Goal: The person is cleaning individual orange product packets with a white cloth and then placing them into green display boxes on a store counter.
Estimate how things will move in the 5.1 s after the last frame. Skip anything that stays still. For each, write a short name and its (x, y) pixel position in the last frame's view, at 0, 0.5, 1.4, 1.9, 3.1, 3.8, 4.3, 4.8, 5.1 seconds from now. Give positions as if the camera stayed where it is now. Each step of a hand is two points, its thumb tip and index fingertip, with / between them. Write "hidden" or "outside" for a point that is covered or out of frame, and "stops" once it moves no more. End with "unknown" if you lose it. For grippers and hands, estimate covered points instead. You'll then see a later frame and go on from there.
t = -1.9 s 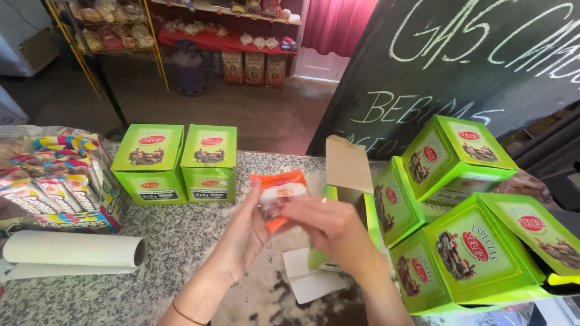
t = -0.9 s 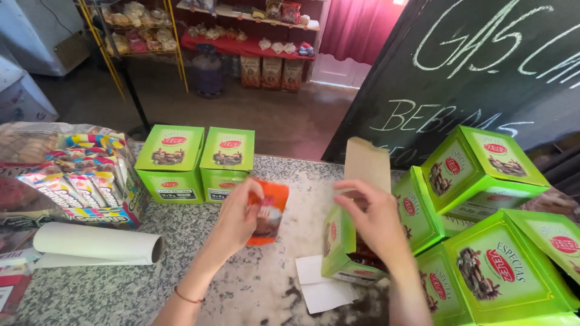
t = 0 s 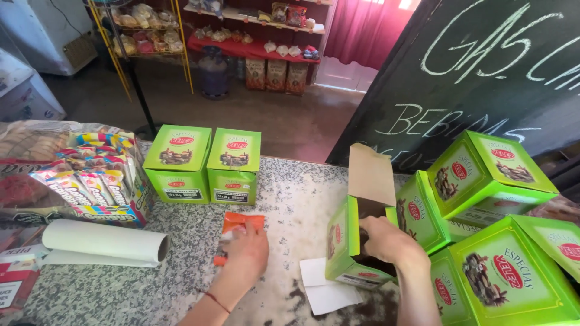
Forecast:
orange spice packet: (237, 234) (237, 232) (237, 232) (237, 232) (250, 241) (242, 227) (232, 229) stops
orange spice packet: hidden hidden (378, 229) (379, 191) (281, 231) (279, 234) (285, 238) stops
left hand: (252, 257)/(256, 229) (253, 255)/(257, 227) (247, 248)/(255, 231) (304, 224)/(314, 227) (238, 229)/(241, 234) (245, 242)/(247, 246) (250, 230)/(262, 233) (250, 226)/(263, 233) (256, 225)/(265, 232)
right hand: (376, 247)/(345, 238) (369, 244)/(349, 245) (378, 209)/(375, 216) (389, 186)/(387, 180) (299, 244)/(281, 224) (273, 250)/(286, 224) (370, 220)/(360, 214) (375, 246)/(357, 252) (375, 237)/(357, 246)

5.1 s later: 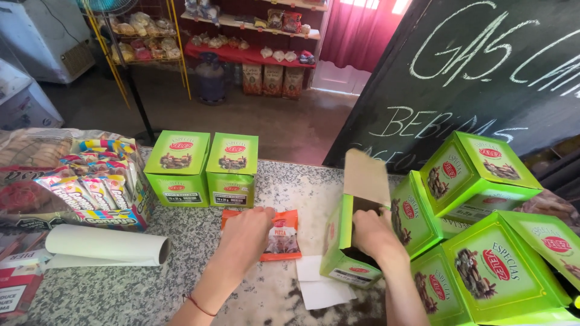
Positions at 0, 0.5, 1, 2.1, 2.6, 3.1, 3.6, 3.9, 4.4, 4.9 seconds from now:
orange spice packet: hidden (365, 224) (361, 223) (351, 220) (333, 218) (268, 243) (247, 257) (248, 258) (244, 251) (241, 244)
left hand: (254, 226)/(264, 233) (274, 228)/(270, 234) (339, 280)/(355, 244) (335, 236)/(328, 218) (322, 234)/(317, 224) (275, 218)/(273, 181) (253, 204)/(257, 180) (257, 207)/(264, 192) (273, 250)/(269, 241) (268, 283)/(254, 261)
right hand: (370, 236)/(353, 244) (365, 219)/(361, 219) (365, 216)/(351, 216) (365, 196)/(382, 206) (377, 184)/(372, 181) (278, 234)/(300, 239) (252, 242)/(246, 227) (257, 243)/(244, 230) (364, 216)/(358, 213) (349, 252)/(336, 246)

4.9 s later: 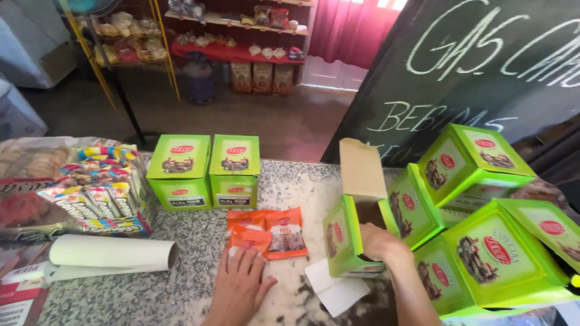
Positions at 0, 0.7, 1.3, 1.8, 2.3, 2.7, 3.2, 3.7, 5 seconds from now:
orange spice packet: hidden hidden (373, 224) (309, 204) (245, 240) (278, 240) (283, 245) (281, 242) (286, 243)
left hand: (277, 281)/(262, 260) (274, 279)/(265, 249) (274, 277)/(264, 246) (272, 278)/(278, 255) (239, 253)/(245, 265) (256, 259)/(240, 233) (254, 260)/(242, 233) (250, 255)/(240, 229) (246, 251)/(235, 224)
right hand: (355, 246)/(341, 241) (347, 226)/(339, 237) (376, 208)/(375, 201) (323, 230)/(311, 207) (250, 280)/(250, 272) (286, 247)/(280, 236) (284, 258)/(289, 232) (280, 258)/(286, 230) (382, 205)/(366, 189)

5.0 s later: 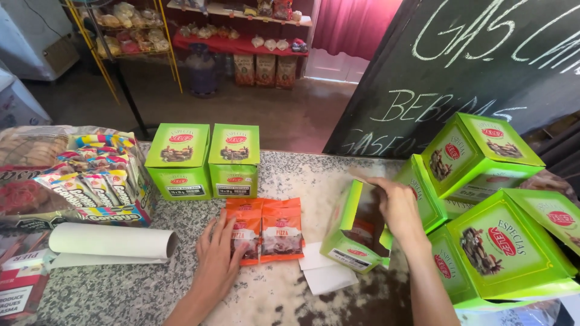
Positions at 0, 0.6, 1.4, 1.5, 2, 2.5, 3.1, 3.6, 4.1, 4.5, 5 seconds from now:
orange spice packet: hidden hidden hidden hidden hidden (377, 220) (357, 179) (253, 226) (251, 239) (244, 244) (243, 247)
left hand: (245, 242)/(234, 215) (245, 243)/(234, 216) (246, 243)/(235, 218) (246, 243)/(235, 218) (246, 243)/(234, 218) (246, 243)/(234, 218) (250, 250)/(256, 238) (248, 247)/(259, 253) (236, 241)/(236, 225) (228, 240)/(220, 224) (223, 243)/(220, 233)
right hand: (383, 196)/(367, 180) (367, 192)/(360, 184) (350, 235)/(339, 226) (342, 231)/(333, 224) (361, 219)/(355, 229) (378, 207)/(364, 209) (370, 196)/(362, 185) (252, 275)/(243, 263) (269, 252)/(264, 246) (263, 260)/(258, 242) (333, 211)/(327, 199)

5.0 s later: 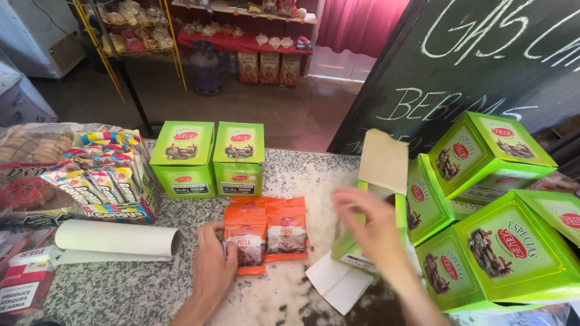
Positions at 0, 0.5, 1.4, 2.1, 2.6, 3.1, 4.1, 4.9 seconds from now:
orange spice packet: hidden hidden hidden (385, 243) (394, 220) (349, 230) (272, 249) (289, 245)
left hand: (227, 242)/(223, 232) (227, 245)/(226, 234) (231, 246)/(231, 233) (233, 245)/(232, 233) (234, 244)/(235, 231) (260, 254)/(268, 246) (260, 250)/(257, 235) (269, 259)/(266, 236)
right hand: (338, 211)/(332, 199) (379, 231)/(362, 229) (350, 230)/(352, 215) (386, 221)/(366, 227) (397, 214)/(396, 206) (315, 232)/(305, 227) (278, 250)/(284, 247) (300, 240)/(299, 238)

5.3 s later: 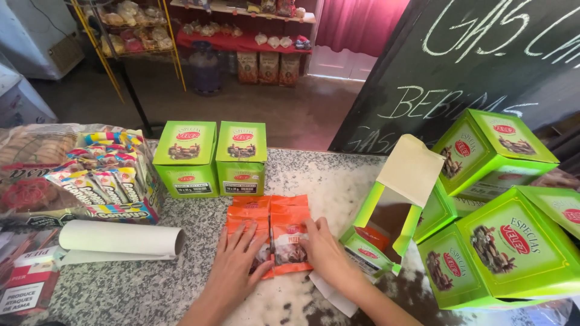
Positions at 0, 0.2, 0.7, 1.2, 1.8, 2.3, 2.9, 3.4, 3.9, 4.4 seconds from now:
open green display box: (380, 231) (380, 231) (373, 233) (375, 234) (373, 234) (373, 234) (382, 239) (377, 233) (365, 229) (357, 232)
white paper cloth: (333, 296) (333, 296) (333, 296) (333, 296) (333, 296) (333, 296) (333, 296) (333, 296) (366, 296) (353, 278)
left hand: (274, 263)/(269, 234) (274, 262)/(269, 233) (273, 258)/(267, 233) (271, 257)/(265, 234) (270, 257)/(265, 233) (270, 257)/(265, 234) (270, 257)/(266, 235) (284, 268)/(281, 246) outside/(379, 313) (360, 310)/(351, 284)
right hand: (299, 241)/(302, 226) (298, 240)/(305, 228) (378, 213)/(373, 212) (378, 228)/(365, 227) (363, 226)/(353, 219) (360, 234)/(350, 219) (384, 245)/(367, 224) (386, 224)/(379, 226) (366, 216)/(361, 218) (361, 226)/(352, 211)

